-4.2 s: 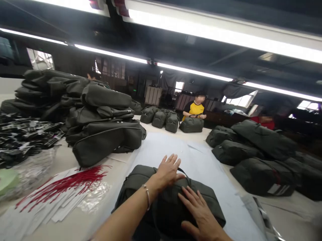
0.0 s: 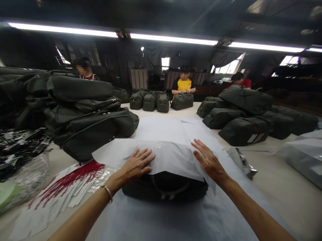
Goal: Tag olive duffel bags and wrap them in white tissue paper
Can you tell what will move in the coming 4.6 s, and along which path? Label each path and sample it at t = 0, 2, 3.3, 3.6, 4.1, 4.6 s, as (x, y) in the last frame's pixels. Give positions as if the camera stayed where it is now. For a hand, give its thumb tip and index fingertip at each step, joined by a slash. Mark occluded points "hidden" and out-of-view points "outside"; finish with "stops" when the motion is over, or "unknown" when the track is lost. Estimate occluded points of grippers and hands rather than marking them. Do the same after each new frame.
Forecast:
white tissue paper sheet: (166, 164) outside (172, 179) (167, 179) (169, 184) (167, 183)
left hand: (149, 169)/(155, 157) outside (166, 151)/(167, 146) (162, 197)/(165, 191) outside/(174, 235) unknown

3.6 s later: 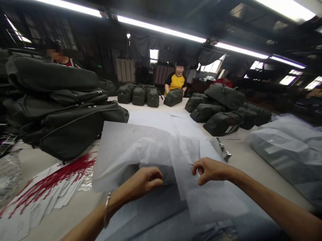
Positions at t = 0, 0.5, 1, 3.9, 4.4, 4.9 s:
white tissue paper sheet: (164, 167) (164, 172) (166, 170) (125, 147) (141, 149) (160, 153)
left hand: (161, 182)/(163, 177) (159, 225)/(169, 213) unknown
right hand: (201, 185)/(195, 176) (218, 224)/(207, 208) (215, 169)/(220, 171) unknown

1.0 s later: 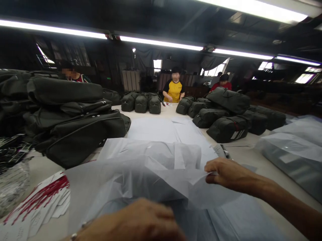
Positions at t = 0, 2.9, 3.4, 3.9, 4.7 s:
white tissue paper sheet: (156, 181) (119, 156) (137, 158) (157, 162) (163, 145)

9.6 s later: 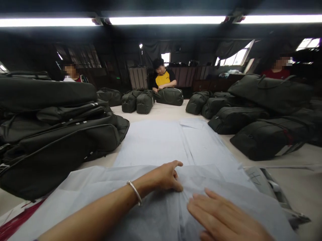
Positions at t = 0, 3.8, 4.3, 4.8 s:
white tissue paper sheet: (161, 204) (140, 223) (125, 220) outside
left hand: (181, 192)/(183, 165) (189, 206)/(190, 200) (191, 192)/(182, 193) (38, 213)/(50, 201)
right hand: (199, 230)/(187, 204) (179, 163)/(172, 158) unknown

